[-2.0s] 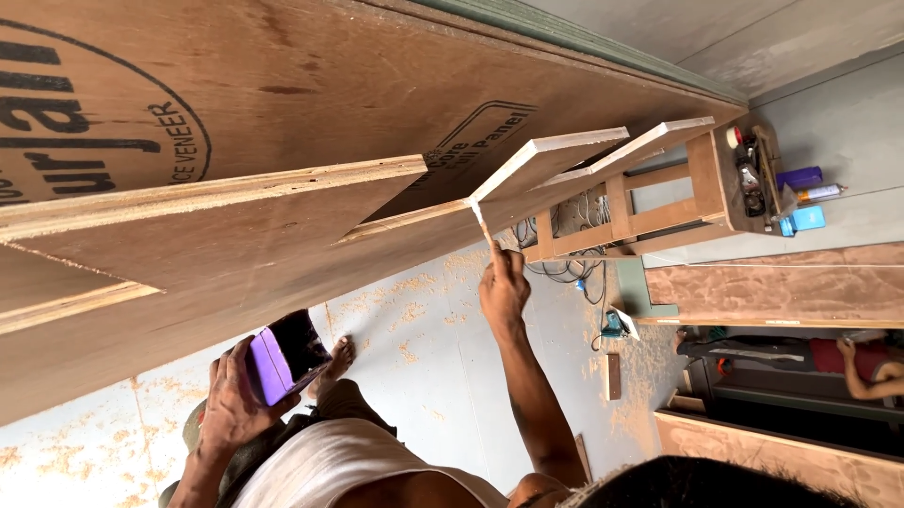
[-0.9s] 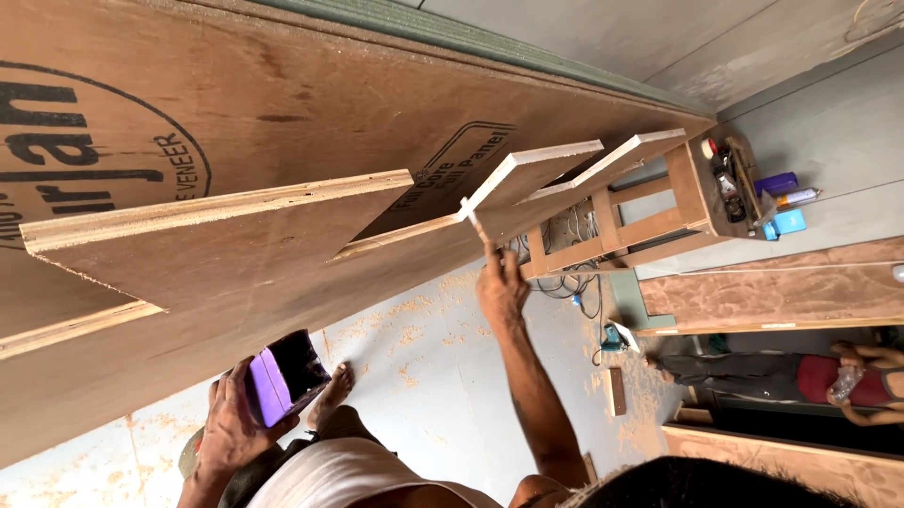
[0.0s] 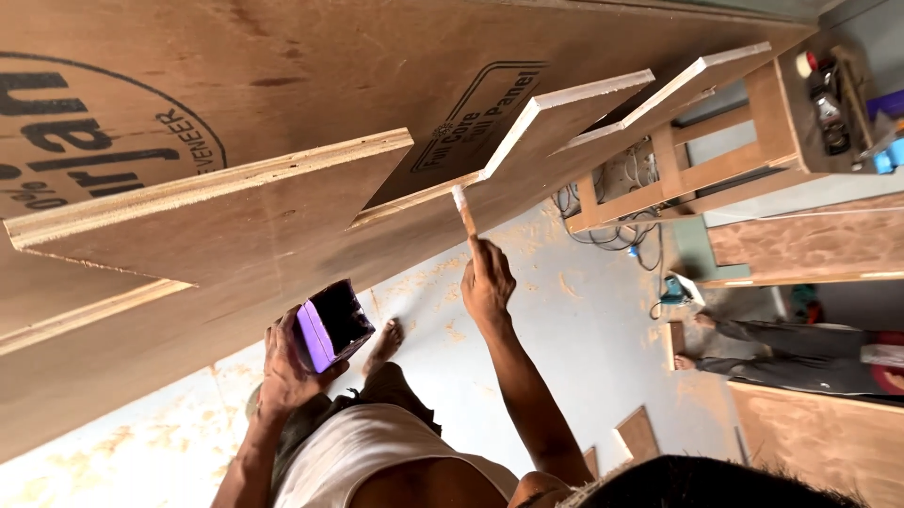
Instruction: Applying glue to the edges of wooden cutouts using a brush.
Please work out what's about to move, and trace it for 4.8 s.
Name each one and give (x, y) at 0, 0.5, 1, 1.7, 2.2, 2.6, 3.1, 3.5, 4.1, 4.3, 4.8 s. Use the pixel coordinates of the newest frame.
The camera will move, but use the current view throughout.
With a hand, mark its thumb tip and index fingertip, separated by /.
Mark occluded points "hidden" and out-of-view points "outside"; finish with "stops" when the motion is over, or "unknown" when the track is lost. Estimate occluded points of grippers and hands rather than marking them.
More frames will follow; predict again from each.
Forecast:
purple glue container: (332, 326) (323, 338) (337, 372) (335, 364) (353, 362) (352, 342) (343, 333) (331, 332) (291, 349) (288, 352) (300, 346)
wooden glue brush stick: (469, 223) (427, 281) (387, 382) (375, 364) (388, 352) (398, 343) (395, 335) (392, 314) (384, 256) (409, 251) (455, 234)
left hand: (344, 366)/(294, 307) (336, 375)/(284, 315) (329, 411)/(298, 334) (327, 397)/(310, 324) (345, 395)/(336, 324) (342, 373)/(315, 313) (356, 373)/(305, 307) (347, 372)/(291, 308) (314, 384)/(248, 332) (310, 388)/(248, 333) (317, 383)/(261, 327)
right hand: (480, 255)/(480, 231) (461, 304)/(454, 286) (424, 384)/(392, 378) (390, 377)/(369, 365) (387, 367)/(384, 367) (434, 347)/(429, 340) (443, 349)/(434, 342) (426, 347)/(416, 336) (422, 291)/(419, 268) (444, 286)/(441, 264) (478, 276)/(481, 253)

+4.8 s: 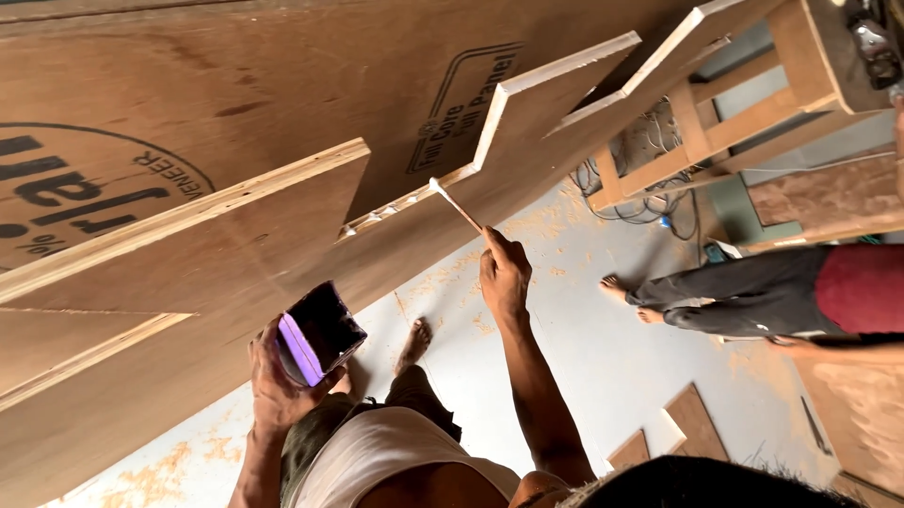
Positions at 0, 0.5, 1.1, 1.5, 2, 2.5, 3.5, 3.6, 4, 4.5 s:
purple glue container: (319, 334) (320, 338) (319, 339) (321, 340) (314, 347) (328, 352) (333, 376) (321, 380) (298, 394) (300, 390)
wooden glue brush stick: (460, 210) (494, 195) (450, 209) (390, 245) (391, 261) (383, 268) (365, 237) (358, 230) (353, 224) (358, 229)
left hand: (341, 369)/(280, 320) (341, 369)/(280, 322) (344, 372)/(283, 326) (345, 372)/(283, 325) (337, 381)/(276, 333) (355, 380)/(295, 335) (365, 399)/(294, 356) (356, 403)/(278, 363) (339, 414)/(247, 381) (338, 412)/(249, 378)
right hand: (490, 250)/(488, 226) (514, 236)/(516, 214) (473, 254)/(473, 230) (426, 286)/(423, 259) (420, 292)/(408, 277) (408, 304)/(409, 284) (393, 287)/(396, 262) (386, 287)/(391, 261) (376, 289)/(381, 264) (384, 285)/(386, 265)

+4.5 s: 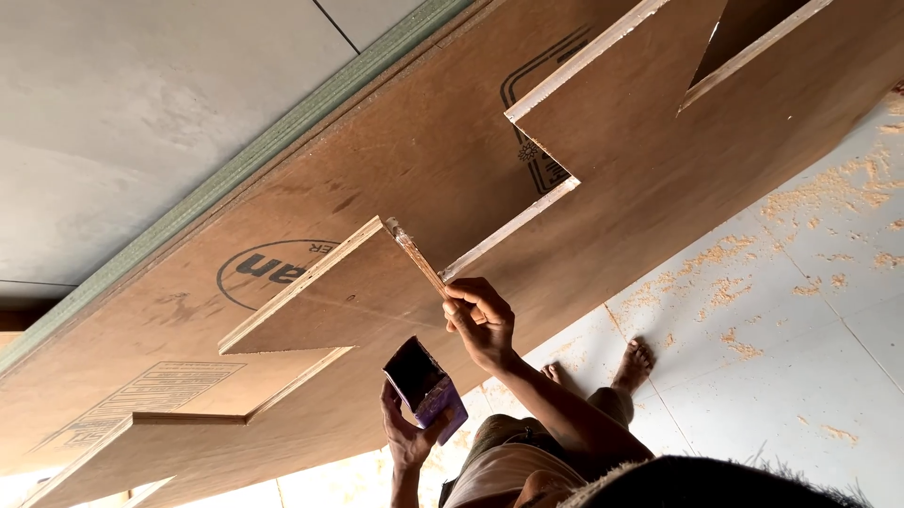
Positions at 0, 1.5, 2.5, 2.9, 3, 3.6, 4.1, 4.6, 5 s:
purple glue container: (424, 388) (433, 379) (437, 377) (438, 377) (439, 377) (438, 375) (425, 368) (440, 363) (438, 361)
wooden glue brush stick: (420, 260) (449, 285) (475, 297) (453, 278) (434, 257) (425, 241) (585, 204) (562, 220) (593, 205)
left hand: (451, 412)/(390, 373) (461, 403)/(403, 363) (464, 402)/(408, 361) (464, 402)/(408, 361) (464, 402)/(408, 361) (463, 401)/(408, 360) (450, 390)/(396, 358) (463, 392)/(410, 353) (459, 392)/(409, 353)
right hand: (449, 306)/(448, 288) (472, 328)/(461, 305) (490, 331)/(486, 310) (469, 320)/(463, 295) (457, 307)/(450, 277) (452, 295)/(444, 263) (612, 238)/(600, 206) (595, 240)/(579, 215) (611, 238)/(602, 210)

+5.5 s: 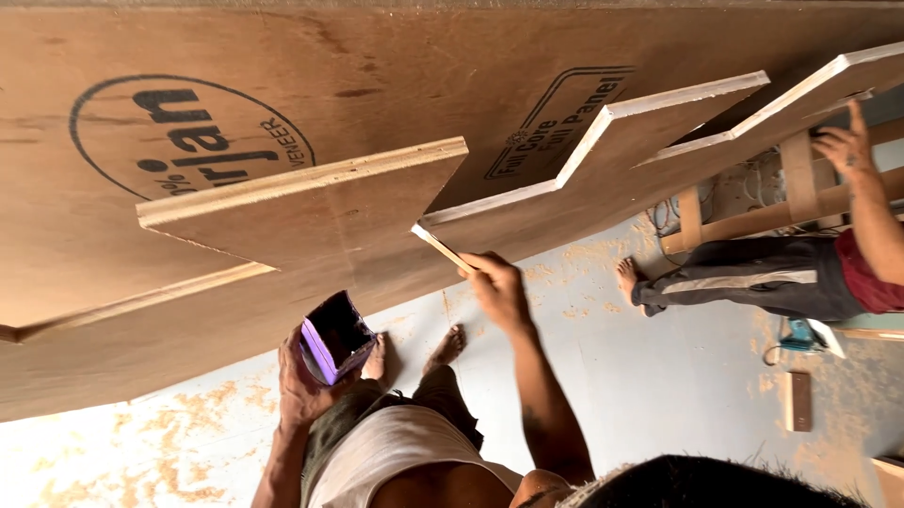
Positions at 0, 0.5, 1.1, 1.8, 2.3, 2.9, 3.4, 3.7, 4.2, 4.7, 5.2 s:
purple glue container: (336, 339) (330, 337) (333, 344) (341, 331) (322, 323) (330, 339) (317, 370) (316, 368) (323, 365) (319, 334) (325, 333)
wooden glue brush stick: (446, 251) (464, 242) (433, 203) (460, 167) (560, 127) (414, 315) (345, 384) (346, 380) (347, 374) (396, 348) (393, 365)
left hand: (356, 371)/(302, 325) (353, 370)/(300, 323) (360, 378)/(302, 330) (360, 366)/(302, 315) (345, 361)/(285, 302) (340, 376)/(285, 310) (313, 403)/(273, 339) (308, 402)/(280, 334) (315, 398)/(291, 332) (337, 375)/(273, 308) (337, 373)/(273, 304)
right hand: (473, 273)/(463, 255) (491, 270)/(482, 255) (460, 201)/(446, 206) (483, 236)/(475, 191) (570, 165)/(558, 127) (483, 317)/(471, 304) (372, 400)/(344, 388) (363, 389)/(340, 371) (360, 383)/(357, 381) (446, 370)/(441, 357) (418, 383)/(418, 369)

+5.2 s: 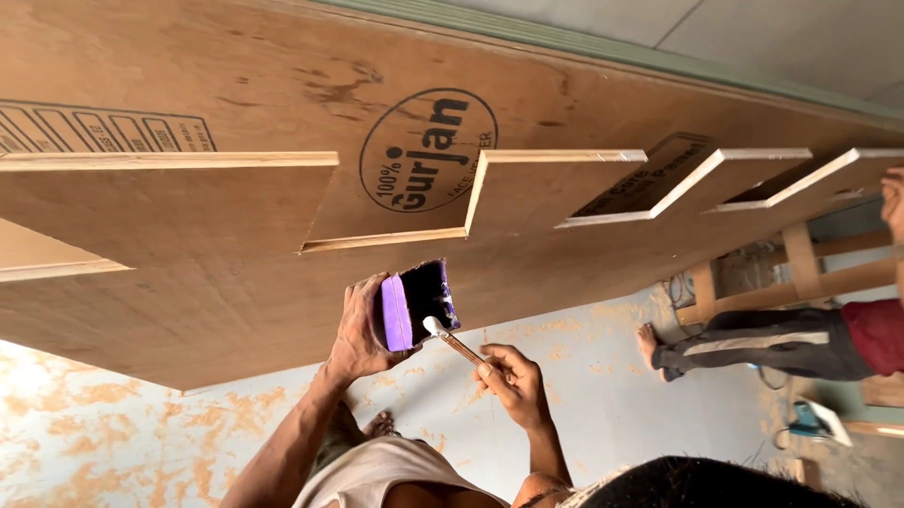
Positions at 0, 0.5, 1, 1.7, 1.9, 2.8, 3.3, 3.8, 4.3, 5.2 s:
purple glue container: (417, 305) (430, 299) (427, 297) (422, 295) (414, 303) (390, 311) (391, 316) (396, 319) stops
wooden glue brush stick: (459, 347) (471, 335) (471, 324) (553, 239) (570, 195) (657, 173) (664, 178) (620, 189) (585, 204) (625, 189)
left hand: (418, 343)/(382, 272) (422, 331)/(398, 267) (426, 332)/(396, 261) (420, 337)/(390, 263) (411, 344)/(384, 272) (389, 350)/(365, 281) (391, 356)/(369, 284) stops
right hand: (482, 364)/(479, 355) (492, 360)/(481, 351) (499, 347)/(502, 330) (576, 282)/(572, 270) (606, 232)/(607, 212) (681, 215)/(683, 197) (682, 214)/(685, 199) (638, 234)/(637, 215) (609, 247)/(607, 227) (633, 243)/(640, 214)

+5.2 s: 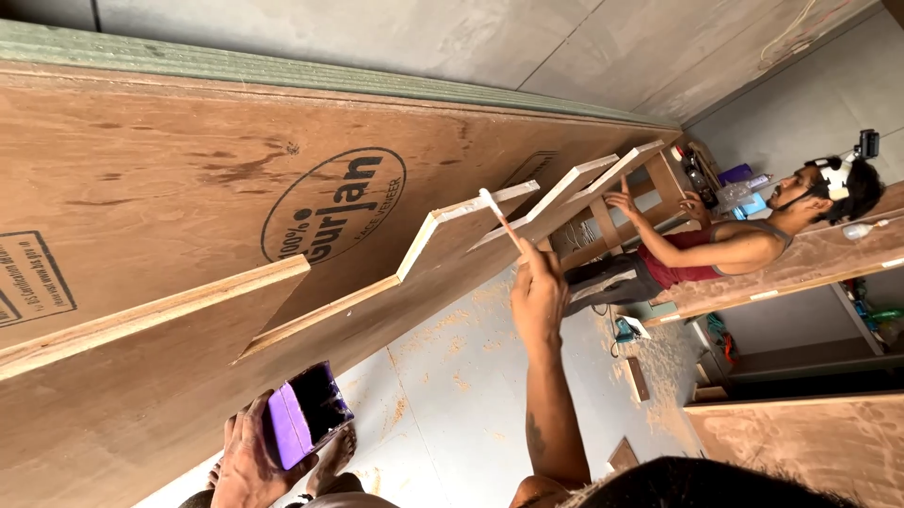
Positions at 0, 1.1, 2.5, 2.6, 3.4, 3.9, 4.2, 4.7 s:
purple glue container: (308, 413) (308, 417) (295, 422) stops
wooden glue brush stick: (503, 222) (452, 278) (459, 264) (449, 272) (431, 293) (431, 303) (440, 302) (433, 288)
left hand: (316, 453)/(262, 389) (316, 458)/(266, 395) (311, 462)/(250, 407) stops
right hand: (522, 266)/(522, 241) (472, 310)/(468, 294) (475, 305)/(475, 284) (466, 313)/(466, 294) (453, 324)/(450, 309) (457, 329)/(448, 320) (464, 328)/(447, 320) (453, 325)/(452, 305)

